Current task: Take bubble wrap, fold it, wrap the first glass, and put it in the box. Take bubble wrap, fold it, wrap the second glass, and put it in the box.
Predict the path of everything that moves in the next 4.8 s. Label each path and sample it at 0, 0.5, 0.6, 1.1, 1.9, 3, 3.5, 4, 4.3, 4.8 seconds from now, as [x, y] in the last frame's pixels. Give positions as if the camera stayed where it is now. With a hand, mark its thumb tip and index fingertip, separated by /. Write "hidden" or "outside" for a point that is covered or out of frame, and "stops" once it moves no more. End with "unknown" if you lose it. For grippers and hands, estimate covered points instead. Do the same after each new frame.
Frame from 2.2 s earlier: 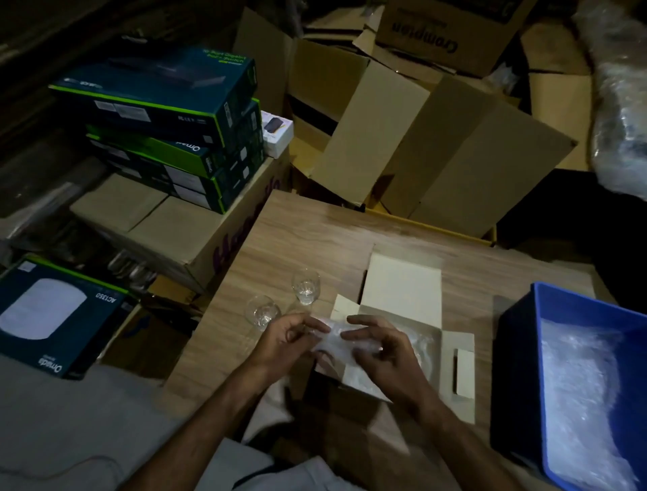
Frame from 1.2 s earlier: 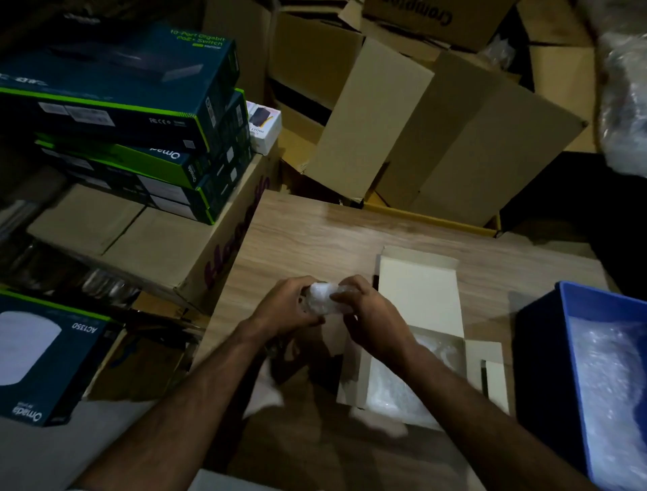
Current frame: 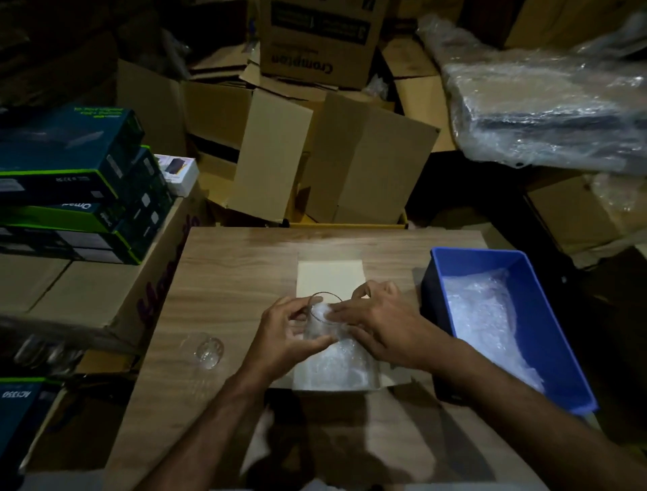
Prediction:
clear drinking glass: [322, 318] [349, 350] stops
bubble wrap sheet: [323, 319] [348, 353] [349, 358] [347, 357] [349, 353] stops
bubble wrap sheet: [487, 322] [487, 322] [487, 322] [487, 322] [487, 322] [487, 322] [487, 322] [500, 341] [479, 344] [385, 266]
left hand: [335, 339]/[324, 299] [337, 359]/[331, 326] [322, 352]/[323, 321] [316, 358]/[306, 317] [432, 343]/[422, 308] [465, 343]/[468, 305] [471, 365]/[479, 309] [509, 342]/[524, 312] [501, 324]/[507, 286] [368, 250]/[373, 269]
right hand: [346, 326]/[325, 312] [362, 342]/[357, 344] [363, 344]/[357, 345] [352, 346]/[347, 331] [466, 342]/[472, 309] [525, 360]/[508, 341] [559, 377]/[544, 357] [536, 364]/[538, 319] [542, 337]/[523, 297] [439, 263]/[432, 261]

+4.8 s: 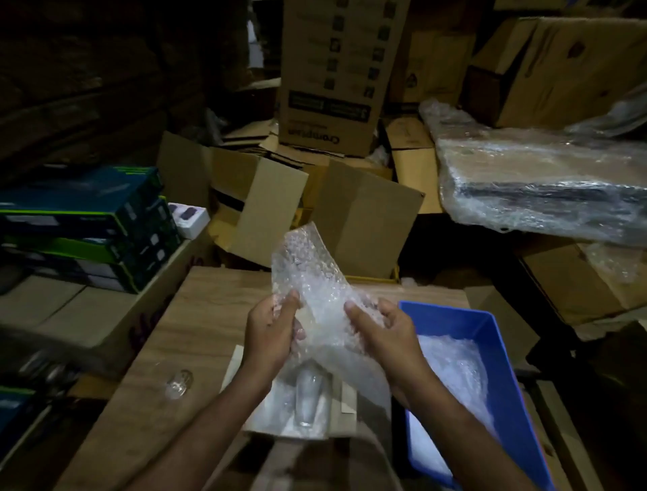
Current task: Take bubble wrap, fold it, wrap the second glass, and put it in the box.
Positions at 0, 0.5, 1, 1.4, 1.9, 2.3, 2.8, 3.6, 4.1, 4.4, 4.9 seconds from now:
bubble wrap sheet: [323, 309] [282, 369] [271, 339] [273, 351] [283, 366] [282, 356] [277, 379] [263, 381] [247, 395] [233, 389] [214, 370]
left hand: [293, 290]/[300, 308] [265, 334]/[267, 304] [240, 304]/[249, 318] [254, 311]/[239, 291] [261, 352]/[262, 343] [257, 350]/[261, 341] [263, 359]/[260, 330] [248, 382]/[248, 380] [216, 400]/[233, 381] [209, 385]/[215, 366] [165, 393]/[140, 356]
right hand: [346, 306]/[350, 305] [301, 351]/[306, 315] [278, 328]/[291, 345] [285, 344]/[313, 305] [295, 362]/[296, 347] [293, 364]/[301, 340] [286, 369]/[301, 340] [270, 382]/[273, 385] [266, 378]/[251, 378] [237, 381]/[245, 361] [211, 383]/[209, 363]

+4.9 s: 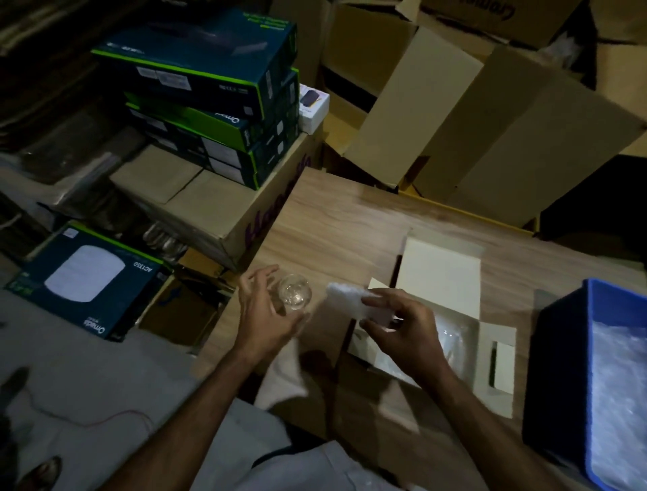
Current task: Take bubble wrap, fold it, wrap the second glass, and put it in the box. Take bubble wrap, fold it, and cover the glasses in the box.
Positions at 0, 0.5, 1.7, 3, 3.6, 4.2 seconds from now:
clear drinking glass: [288, 292] [313, 297] [429, 344] [402, 338] [409, 343] [403, 343]
bubble wrap sheet: [356, 303] [341, 294] [433, 341] [402, 339] [409, 344] [403, 345]
left hand: [306, 313]/[282, 269] [325, 314]/[319, 276] [456, 372]/[450, 328] [400, 369]/[404, 340] [426, 364]/[421, 323] [609, 401]/[594, 358]
right hand: [364, 322]/[365, 300] [358, 305]/[358, 290] [454, 352]/[457, 347] [439, 357]/[443, 321] [447, 365]/[453, 328] [623, 412]/[644, 382]

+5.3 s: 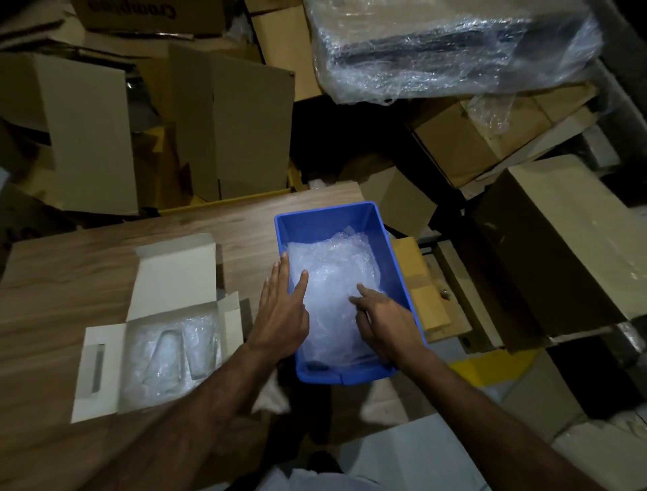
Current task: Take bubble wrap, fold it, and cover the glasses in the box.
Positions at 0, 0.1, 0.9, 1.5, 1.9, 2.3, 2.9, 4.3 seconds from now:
bubble wrap sheet: [334, 294] [334, 294] [334, 288] [313, 283] [190, 284] [110, 310] [111, 384] [125, 346]
left hand: [302, 306]/[304, 265] [305, 308]/[304, 263] [315, 317]/[319, 284] [316, 301]/[287, 237] [174, 299]/[162, 246] [52, 310]/[47, 290] [46, 327]/[91, 339] [46, 356]/[57, 348]
right hand: [359, 311]/[350, 295] [361, 309]/[352, 295] [333, 332]/[339, 295] [339, 297]/[323, 264] [248, 291]/[223, 259] [117, 278]/[134, 262] [132, 344]/[146, 342] [176, 324]/[193, 317]

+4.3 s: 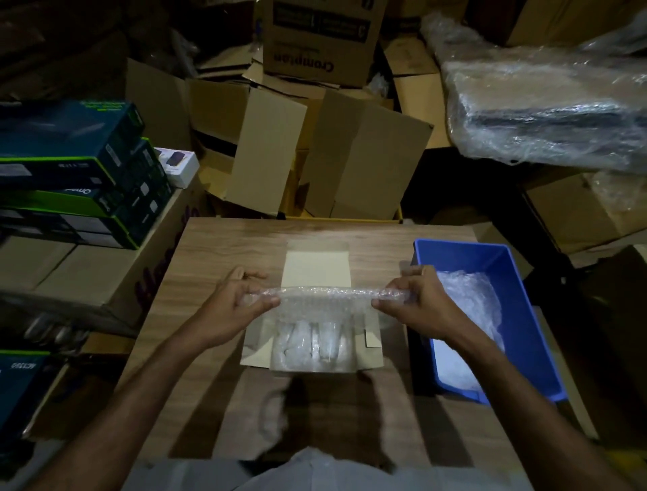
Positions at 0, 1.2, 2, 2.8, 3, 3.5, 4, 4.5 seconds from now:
bubble wrap sheet: [323, 309] [318, 328] [317, 354] [313, 350] [316, 335] [312, 303] [315, 306] [313, 308]
left hand: [279, 299]/[277, 297] [309, 345]/[307, 290] [294, 339]/[306, 330] [291, 336]/[304, 333] [295, 339]/[299, 312] [287, 311]/[294, 305] [308, 325]/[302, 308] [317, 347]/[305, 308]
right hand: [373, 301]/[382, 300] [334, 340]/[343, 287] [346, 327]/[337, 327] [333, 339]/[327, 339] [333, 336]/[336, 317] [339, 309]/[327, 303] [334, 324]/[333, 317] [324, 342]/[325, 301]

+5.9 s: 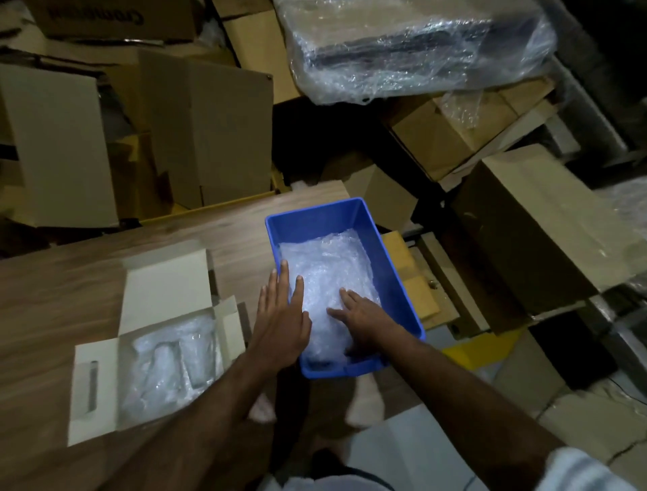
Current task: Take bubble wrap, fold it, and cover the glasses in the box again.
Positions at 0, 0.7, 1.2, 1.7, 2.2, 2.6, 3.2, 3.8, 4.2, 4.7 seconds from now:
bubble wrap sheet: [329, 289] [333, 283] [318, 287] [208, 325] [181, 318] [151, 390] [140, 391] [115, 396] [124, 384] [132, 383]
left hand: [305, 313]/[299, 274] [331, 338]/[310, 268] [310, 315]/[281, 257] [159, 316]/[150, 250] [76, 312]/[117, 318] [102, 341]/[128, 349] [43, 364]/[74, 363] [20, 391]/[34, 351] [40, 400]/[57, 363] [55, 444]/[60, 422]
right hand: [346, 351]/[330, 303] [346, 290]/[334, 267] [334, 282]/[318, 246] [271, 302]/[225, 273] [201, 275]/[176, 275] unknown

